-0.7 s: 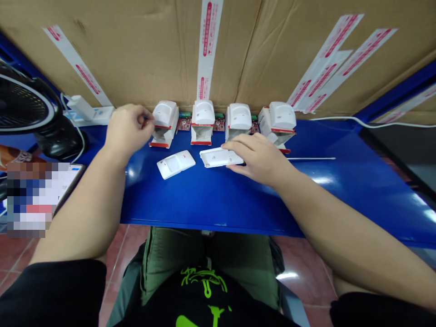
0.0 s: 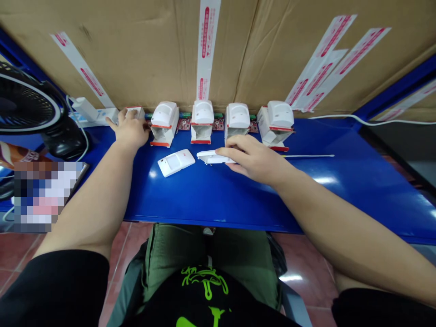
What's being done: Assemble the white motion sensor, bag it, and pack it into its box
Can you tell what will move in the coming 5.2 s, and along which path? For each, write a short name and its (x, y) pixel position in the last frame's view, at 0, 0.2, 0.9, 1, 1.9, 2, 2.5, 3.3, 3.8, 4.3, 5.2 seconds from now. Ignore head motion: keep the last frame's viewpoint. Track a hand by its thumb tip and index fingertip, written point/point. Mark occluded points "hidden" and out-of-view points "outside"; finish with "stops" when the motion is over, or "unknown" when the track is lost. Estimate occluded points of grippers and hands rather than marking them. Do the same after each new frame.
white sensor back housing: (217, 157) (216, 156) (223, 150) (223, 159) (219, 185) stops
red circuit board: hidden hidden (138, 108) (130, 101) (213, 150) (217, 153) (220, 167) (226, 176) (222, 178) (217, 182) (217, 181)
left hand: (149, 129)/(148, 127) (154, 131)/(151, 129) (135, 103)/(132, 109) (120, 98)/(120, 102) (204, 139)/(199, 141) (208, 146)/(202, 147) (209, 173)/(210, 169) (202, 177)/(207, 167) (200, 201)/(214, 172) (201, 196)/(216, 167) (201, 195)/(214, 178)
right hand: (228, 158)/(212, 155) (228, 158)/(213, 155) (227, 160)/(220, 142) (225, 171)/(221, 149) (227, 173)/(216, 154) (230, 166)/(216, 151) (229, 182)/(215, 155) (232, 185)/(225, 178) (226, 188)/(222, 180) (221, 191)/(218, 185) (219, 188)/(216, 188)

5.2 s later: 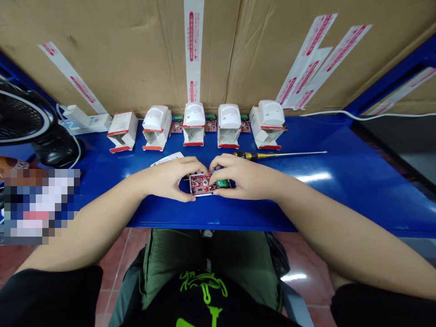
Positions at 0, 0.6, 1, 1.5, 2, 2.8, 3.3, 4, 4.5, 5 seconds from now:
white sensor back housing: (210, 185) (210, 185) (209, 185) (209, 185) (204, 179) (207, 168) (209, 165) (204, 161) (203, 165) (204, 167)
red circuit board: (210, 183) (210, 184) (210, 185) (209, 184) (205, 181) (208, 169) (209, 166) (204, 161) (204, 165) (204, 167)
left hand: (194, 199)/(206, 180) (191, 196)/(211, 188) (193, 196)/(206, 191) (193, 196)/(205, 188) (198, 179)/(200, 179) (206, 174)/(211, 156) (208, 175)/(211, 155) (212, 170)/(206, 157) (213, 174)/(205, 163) (208, 172)/(207, 164)
right hand: (212, 191)/(209, 191) (221, 194)/(213, 183) (221, 192)/(214, 179) (222, 193)/(214, 178) (221, 180)/(215, 176) (218, 161)/(215, 158) (219, 155)/(215, 155) (212, 166)/(211, 149) (211, 172)/(211, 154) (212, 174)/(211, 158)

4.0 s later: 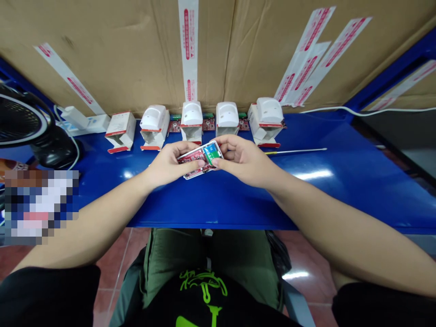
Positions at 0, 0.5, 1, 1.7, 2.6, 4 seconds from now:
white sensor back housing: (200, 160) (200, 164) (201, 166) (203, 165) (204, 167) (208, 194)
red circuit board: (201, 160) (201, 164) (201, 166) (203, 164) (204, 166) (208, 193)
left hand: (209, 169)/(203, 156) (210, 174)/(202, 162) (205, 171)/(204, 164) (202, 178)/(204, 162) (207, 178)/(203, 162) (186, 208)/(196, 185)
right hand: (209, 165)/(208, 148) (208, 171)/(208, 154) (209, 174)/(209, 157) (212, 171)/(212, 155) (210, 175)/(216, 158) (205, 163)/(204, 169)

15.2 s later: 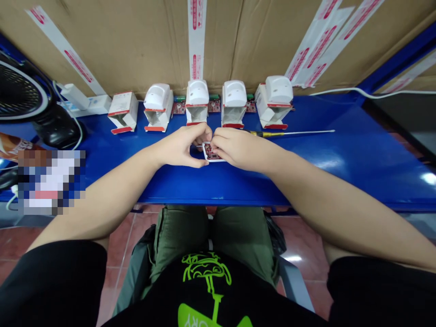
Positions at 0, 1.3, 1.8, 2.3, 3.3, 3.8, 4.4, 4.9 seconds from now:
yellow and black screwdriver: (284, 134) (284, 134) (284, 134) (284, 134) (284, 134) (284, 134) (270, 132) hidden
left hand: (207, 163)/(207, 144) (205, 164)/(203, 143) (204, 162)/(200, 144) (205, 162)/(201, 144) (206, 161)/(198, 143) (203, 161)/(198, 145) (205, 164)/(210, 149) (206, 162)/(212, 151)
right hand: (211, 148)/(209, 152) (210, 150)/(211, 153) (210, 146)/(202, 145) (210, 148)/(207, 150) (208, 147)/(206, 150) (221, 135)/(214, 136) (254, 137)/(249, 133) unknown

